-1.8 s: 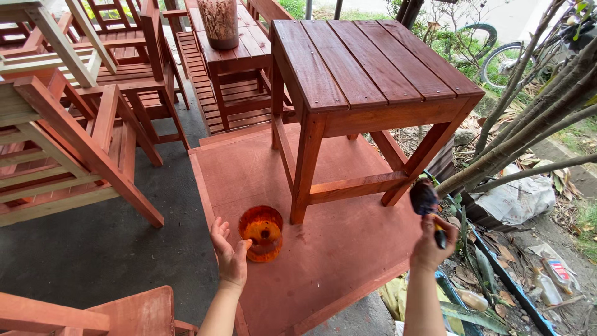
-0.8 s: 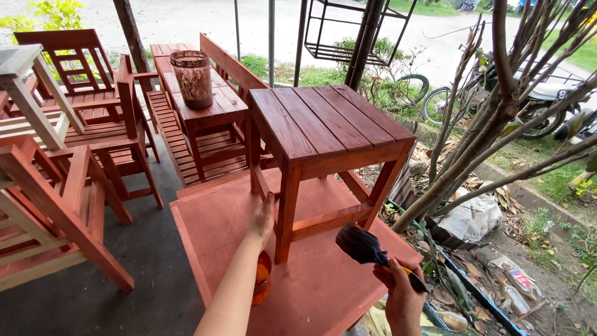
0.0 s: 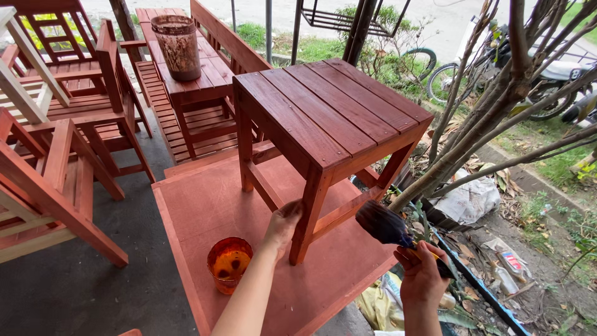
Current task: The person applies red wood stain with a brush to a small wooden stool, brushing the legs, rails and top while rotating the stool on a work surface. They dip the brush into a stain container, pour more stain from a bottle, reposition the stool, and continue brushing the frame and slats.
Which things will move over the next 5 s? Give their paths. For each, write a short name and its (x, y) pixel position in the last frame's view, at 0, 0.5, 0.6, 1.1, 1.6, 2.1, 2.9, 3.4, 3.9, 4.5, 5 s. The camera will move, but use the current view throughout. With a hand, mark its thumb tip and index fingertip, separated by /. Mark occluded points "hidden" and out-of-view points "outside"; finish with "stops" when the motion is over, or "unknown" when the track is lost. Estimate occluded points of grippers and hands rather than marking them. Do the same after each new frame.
glossy red wooden stool: (326, 138) (324, 134) (324, 136) (324, 138) (324, 138) (324, 138) (339, 133) (295, 125) (288, 117) stops
paintbrush with yellow and black handle: (403, 239) (392, 252) (388, 251) (358, 248) (247, 243) (243, 255) stops
left hand: (300, 203)/(306, 199) (269, 196)/(269, 205) (272, 198)/(273, 209) (243, 197)/(259, 199) (188, 223)/(195, 217) (194, 204)/(203, 200) (262, 120)/(281, 109) (281, 144)/(291, 133) (261, 138)/(272, 134) (209, 129)/(202, 121) (230, 139)/(226, 135)
right hand: (424, 246)/(423, 244) (413, 257)/(410, 254) (409, 257)/(407, 254) (378, 252)/(377, 251) (239, 238)/(245, 241) (336, 207)/(333, 203) (427, 152)/(379, 154) (407, 109)/(367, 120) (387, 118)/(392, 108) (251, 155)/(269, 128) (332, 163)/(335, 159)

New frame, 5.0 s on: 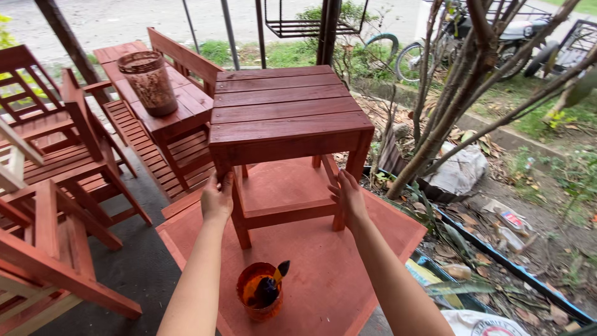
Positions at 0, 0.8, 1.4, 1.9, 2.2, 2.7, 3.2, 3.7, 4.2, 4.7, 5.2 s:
glossy red wooden stool: (287, 131) (290, 110) (297, 130) (295, 126) (294, 122) (310, 118) (401, 127) outside outside outside outside
left hand: (235, 167)/(228, 163) (232, 136)/(231, 140) (211, 157)/(225, 149) (212, 112)/(219, 129) (218, 117)/(224, 129) (225, 120)/(229, 124) (297, 121)/(299, 115) (440, 200)/(442, 196) outside outside outside
right hand: (339, 169)/(340, 164) (394, 120)/(380, 123) (368, 97)/(342, 112) (368, 91)/(340, 112) (364, 95)/(344, 110) (384, 86)/(372, 90) (525, 100)/(479, 106) outside unknown

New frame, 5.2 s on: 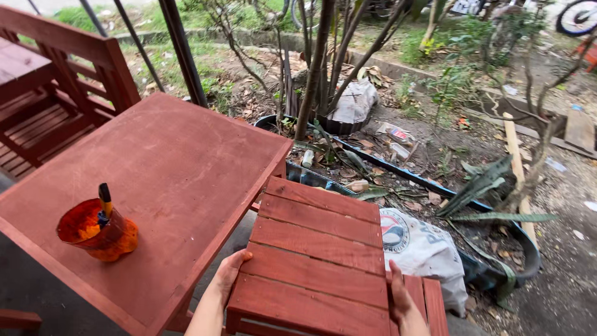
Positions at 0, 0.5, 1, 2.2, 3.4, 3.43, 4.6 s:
glossy red wooden stool: (312, 266) (296, 255) (283, 264) (277, 261) stops
matte red wooden stool: (424, 308) (424, 308) (424, 308) (424, 308) outside outside (248, 64)
left hand: (248, 249)/(261, 254) (245, 250)/(253, 254) (242, 252)/(236, 252) (273, 283)/(252, 282) (359, 285)/(347, 286) (360, 282)/(348, 283) outside/(115, 14)
right hand: (391, 256)/(359, 262) (353, 249)/(331, 259) (325, 261)/(318, 268) (348, 276)/(342, 277) outside outside outside

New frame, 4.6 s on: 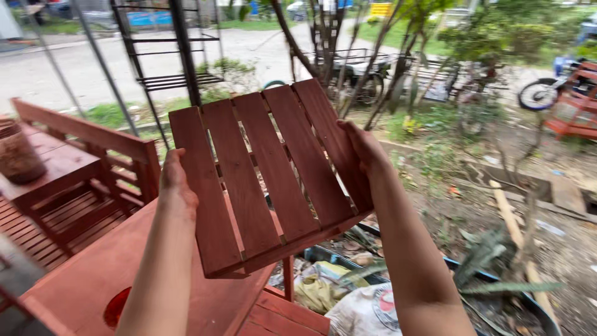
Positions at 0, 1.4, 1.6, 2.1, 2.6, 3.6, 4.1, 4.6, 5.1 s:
matte red wooden stool: (271, 177) (162, 198) (172, 195) (171, 186) stops
orange-red plastic stain cup: (118, 309) (118, 309) (118, 309) (118, 309) (118, 309) (118, 309) (145, 309) (157, 324) outside
glass bottle of amber stain: hidden hidden outside outside outside (146, 331) (212, 328) (234, 318) (212, 321)
small silver bottle cap: hidden hidden outside outside outside (111, 307) (184, 302) (203, 295) (165, 321)
left hand: (181, 146)/(183, 150) (63, 196)/(72, 203) (60, 216)/(66, 219) outside outside (106, 312)/(94, 304) (162, 327)/(124, 282) (189, 334)/(139, 309) (178, 305)/(171, 295)
right hand: (340, 121)/(336, 130) (175, 149)/(180, 150) (165, 165)/(167, 155) (98, 260)/(84, 257) outside outside/(143, 321) outside/(210, 319) (235, 335)/(235, 309) (220, 335)/(210, 310)

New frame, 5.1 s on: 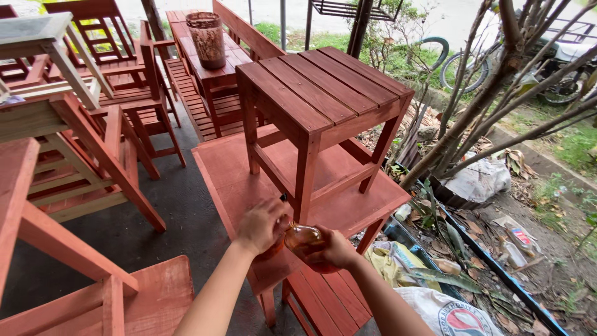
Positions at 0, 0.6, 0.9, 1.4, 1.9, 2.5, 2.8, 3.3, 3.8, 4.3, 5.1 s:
glass bottle of amber stain: (308, 245) (310, 229) (311, 230) (303, 229) (300, 231) (301, 237) (299, 239) (296, 233) (276, 237) (242, 256) (186, 281)
small silver bottle cap: (283, 225) (285, 207) (282, 209) hidden hidden hidden (275, 226) (273, 211) (251, 223) (213, 240) (155, 268)
left hand: (287, 217)/(283, 205) (291, 194)/(287, 190) (287, 200)/(284, 196) (257, 203)/(251, 203) (263, 208)/(259, 210) (278, 219)/(274, 215) (284, 219)/(277, 220) (280, 216)/(285, 197) (259, 211)/(244, 216) (221, 247)/(220, 220) (162, 264)/(159, 264)
right hand: (308, 260)/(306, 235) (310, 245)/(316, 216) (312, 248)/(317, 216) (318, 244)/(315, 224) (319, 239)/(312, 225) (312, 253)/(313, 235) (308, 256)/(311, 234) (298, 251)/(302, 222) (282, 257)/(284, 229) (249, 273)/(250, 245) (191, 300)/(195, 273)

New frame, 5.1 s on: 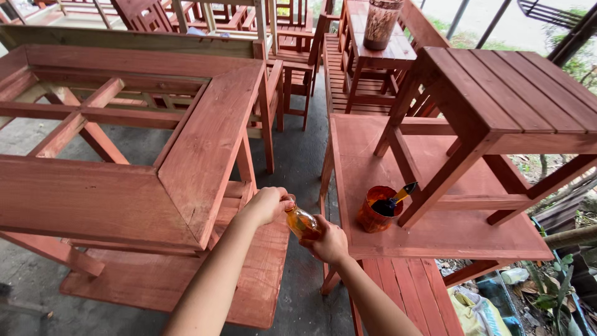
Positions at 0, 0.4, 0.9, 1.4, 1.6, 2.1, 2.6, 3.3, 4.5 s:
paintbrush with yellow and black handle: (396, 199) (396, 199) (396, 199) (394, 202) (393, 203) (382, 212) (372, 212) (405, 208) (587, 114)
glass bottle of amber stain: (302, 224) (284, 223) (263, 242) (249, 241) (249, 241) (249, 241) (249, 241) (249, 241) hidden
small silver bottle cap: (288, 203) (277, 209) (264, 217) (250, 224) (250, 224) (250, 224) (250, 224) (250, 224) hidden
left hand: (292, 202)/(288, 201) (277, 208)/(268, 207) (254, 221)/(254, 219) (289, 227)/(278, 194) (351, 237)/(337, 193) (380, 234)/(363, 195) (377, 233)/(363, 196) (377, 233)/(361, 195) (401, 138)/(385, 119)
right hand: (300, 241)/(310, 222) (279, 238)/(284, 216) (287, 216)/(293, 199) (398, 202)/(412, 193) (392, 202)/(418, 188) (379, 209)/(386, 205) (365, 214)/(368, 207) (402, 203)/(409, 203) outside

